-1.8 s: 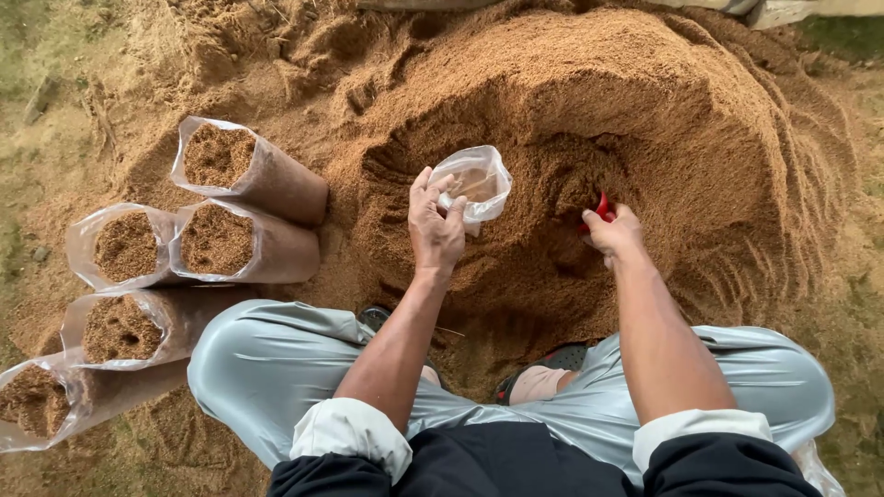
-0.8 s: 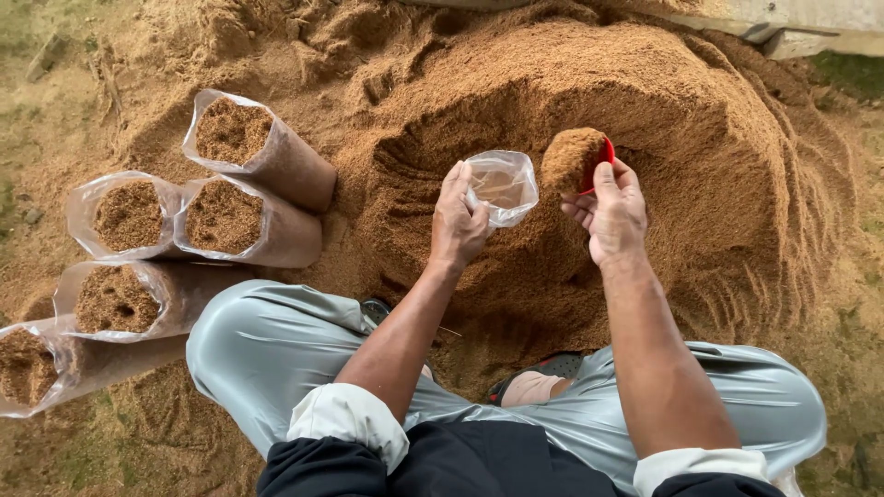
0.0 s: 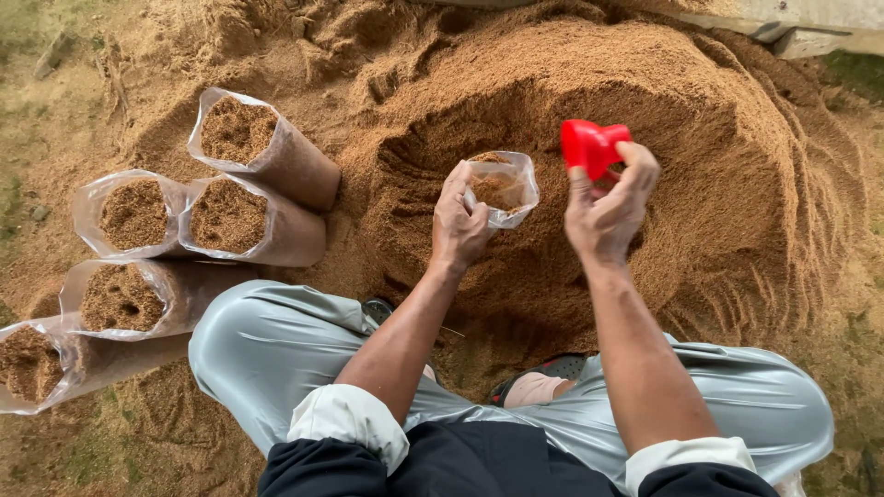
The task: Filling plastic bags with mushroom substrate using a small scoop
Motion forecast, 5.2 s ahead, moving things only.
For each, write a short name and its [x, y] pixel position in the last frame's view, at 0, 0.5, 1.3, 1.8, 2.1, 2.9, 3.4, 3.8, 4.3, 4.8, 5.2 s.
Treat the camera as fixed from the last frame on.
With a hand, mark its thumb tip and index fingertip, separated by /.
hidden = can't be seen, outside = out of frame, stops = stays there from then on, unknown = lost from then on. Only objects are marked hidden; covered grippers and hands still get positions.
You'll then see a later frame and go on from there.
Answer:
small red plastic scoop: [591, 146] [612, 185] [612, 185] [612, 185] [612, 185] [612, 185] [612, 185] [612, 185] [606, 188] [666, 205] [635, 211]
clear plastic bag, partly filled: [500, 189] [503, 191] [503, 212] [504, 213] [499, 211] [513, 203] [498, 205] [495, 197] [507, 191] stops
left hand: [475, 207]/[470, 160] [478, 211]/[478, 171] [461, 196]/[464, 200] [471, 190]/[464, 212] [465, 197]/[455, 195] [477, 191]/[480, 199] [467, 190]/[463, 187] [466, 205]/[475, 181] [483, 196]/[479, 174] [485, 202]/[475, 168] [490, 198]/[481, 168]
right hand: [577, 154]/[619, 140] [550, 173]/[574, 163] [530, 199]/[542, 197] [519, 204]/[551, 178] [535, 193]/[552, 173] [497, 213]/[484, 215] [493, 240]/[480, 234] [514, 170]/[508, 171] [594, 201]/[621, 182] [650, 214]/[681, 208] [634, 208]/[648, 211]

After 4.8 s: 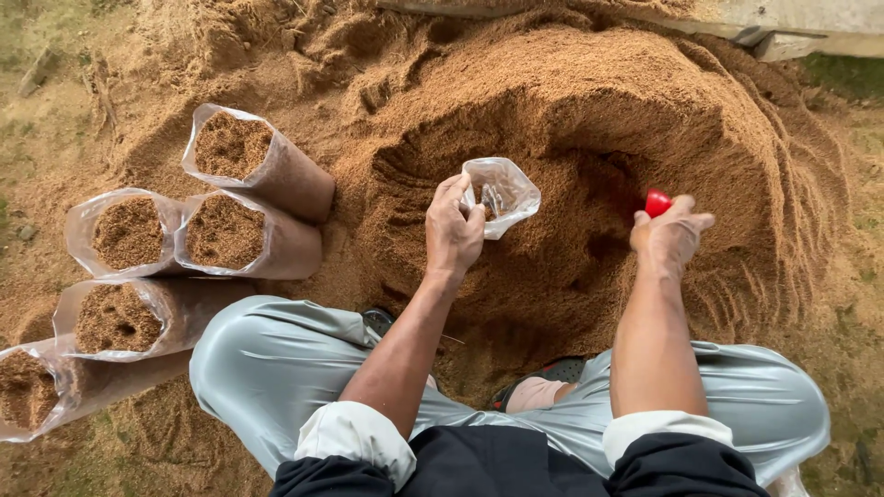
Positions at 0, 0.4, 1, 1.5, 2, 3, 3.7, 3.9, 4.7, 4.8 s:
small red plastic scoop: [658, 204] [627, 211] [620, 166] [523, 171] [604, 161] [592, 184] [592, 184] [592, 184] [671, 186] [663, 189]
right hand: [642, 214]/[672, 207] [626, 208]/[640, 210] [639, 166]/[629, 170] [512, 187]/[540, 159] [581, 172]/[619, 157] [501, 187]/[499, 190] [471, 182]/[465, 196] [523, 179]/[515, 173] [646, 193]/[683, 188] [636, 196]/[671, 188]

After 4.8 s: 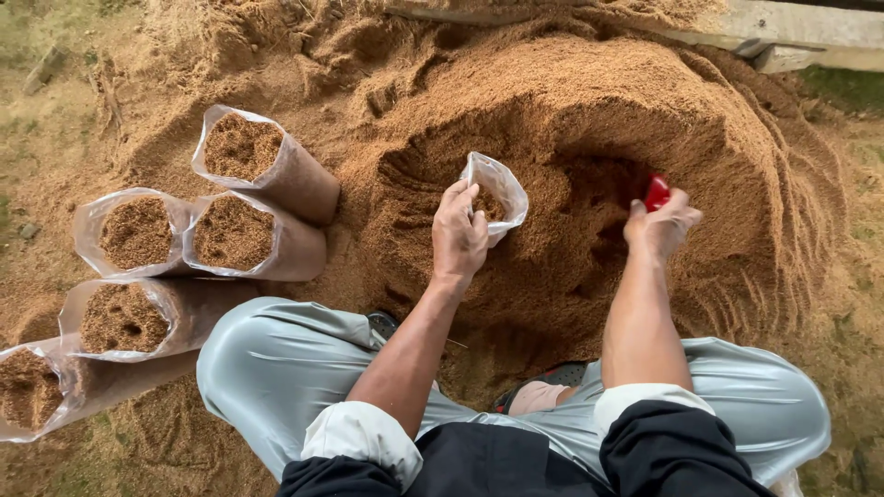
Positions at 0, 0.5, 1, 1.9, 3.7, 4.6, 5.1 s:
small red plastic scoop: [658, 195] [627, 189] [549, 167] [590, 184] [632, 213] stops
left hand: [479, 213]/[478, 185] [482, 209]/[478, 180] [487, 207]/[477, 176] [470, 212]/[467, 182] [455, 205]/[472, 183] [459, 222]/[469, 186] [464, 217]/[446, 204]
right hand: [631, 201]/[666, 194] [635, 189]/[636, 192] [542, 174]/[567, 154] [570, 183]/[604, 170] [472, 220]/[479, 207] [488, 222]/[489, 217] [466, 209]/[463, 210]

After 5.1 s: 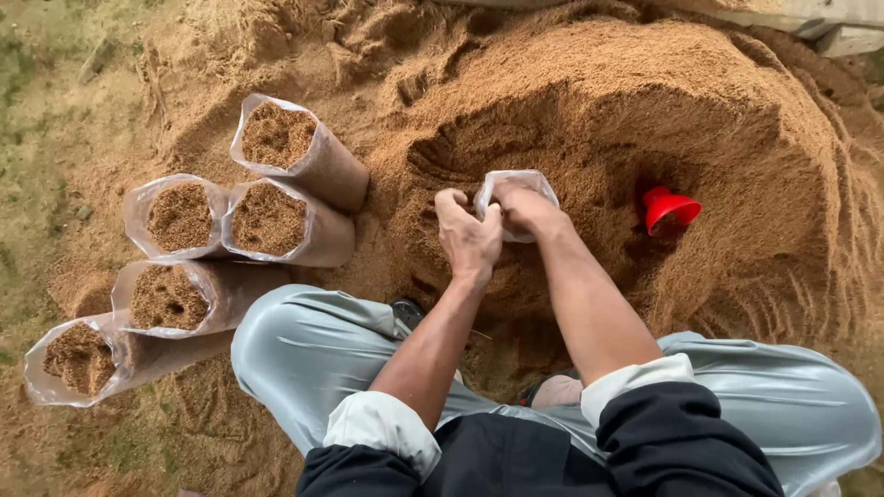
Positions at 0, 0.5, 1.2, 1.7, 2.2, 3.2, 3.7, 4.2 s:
small red plastic scoop: [668, 210] [668, 210] [668, 210] [668, 210] [656, 213] [736, 153] [650, 184] [621, 169]
left hand: [489, 214]/[471, 201] [487, 203]/[487, 202] [485, 208]/[483, 201] [481, 210]/[478, 202] [490, 205]/[479, 203] [489, 208]/[484, 203] [487, 203]/[492, 190] [497, 200]/[496, 174]
right hand: [491, 205]/[489, 206] [508, 205]/[497, 206] [500, 203]/[490, 194] [497, 230]/[490, 222] [672, 207]/[661, 180] [749, 151]/[737, 145] [648, 183]/[659, 184] [634, 174]/[626, 172]

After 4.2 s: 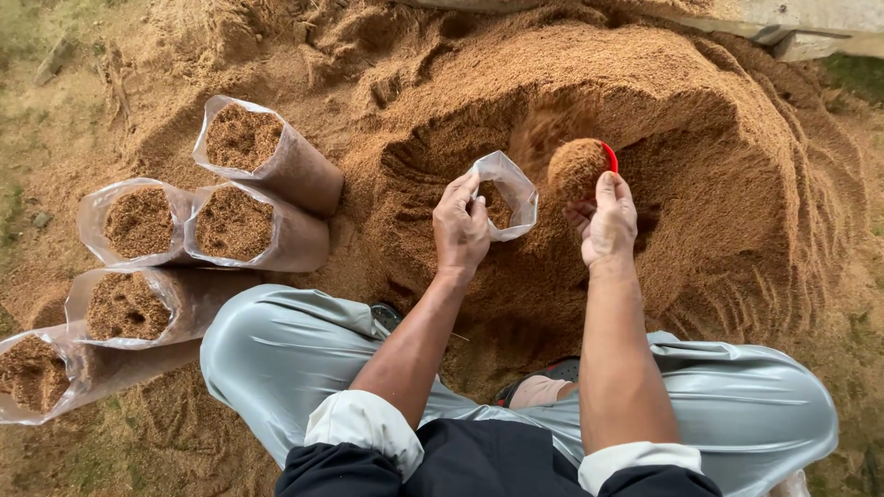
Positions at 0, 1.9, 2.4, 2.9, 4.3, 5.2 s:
clear plastic bag, partly filled: [500, 196] [491, 201] [489, 201] [490, 204] [495, 199] [482, 207]
left hand: [478, 198]/[476, 172] [459, 215]/[471, 182] [455, 217]/[464, 181] [460, 209]/[468, 179] [461, 205]/[461, 205] [457, 201]/[460, 204]
right hand: [612, 171]/[605, 170] [465, 197]/[471, 200] [473, 218]/[477, 223] [485, 206]/[474, 211] [477, 195]/[473, 189] [475, 226]/[466, 207]

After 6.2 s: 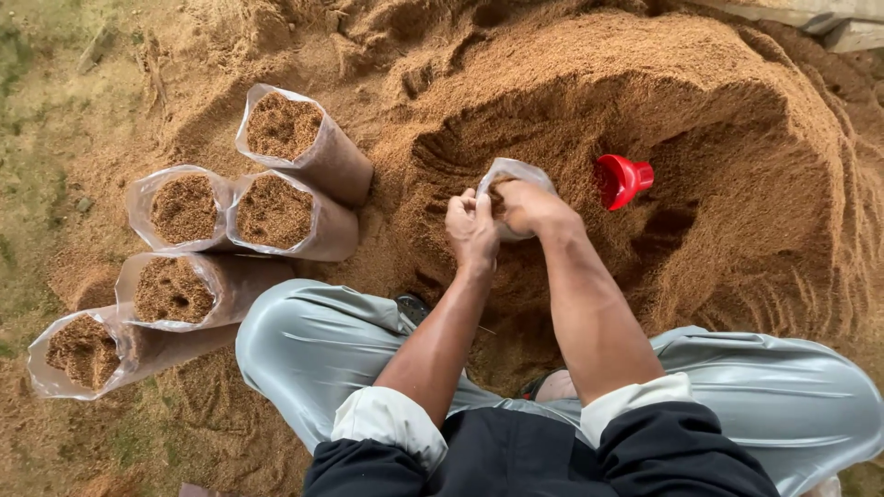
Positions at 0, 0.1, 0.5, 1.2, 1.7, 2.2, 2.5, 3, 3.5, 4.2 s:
small red plastic scoop: [622, 181] [622, 181] [622, 181] [619, 184] [705, 217] [644, 212] [644, 207] [630, 160] [548, 170] [620, 174]
left hand: [486, 197]/[483, 204] [488, 198]/[487, 206] [488, 201]/[488, 209] [488, 198]/[489, 203] [487, 197]/[487, 201] [499, 201]/[497, 204] [499, 197]/[503, 201] [502, 191]/[507, 196] [493, 191]/[499, 195] [485, 196]/[489, 198]
right hand: [502, 210]/[496, 196] [495, 211]/[486, 214] [504, 196]/[493, 195] [609, 198]/[633, 177] [685, 229]/[717, 222] [634, 216]/[653, 214] [652, 199]/[658, 204] [639, 164]/[637, 159] [539, 193]/[570, 154] [549, 175]/[574, 152]

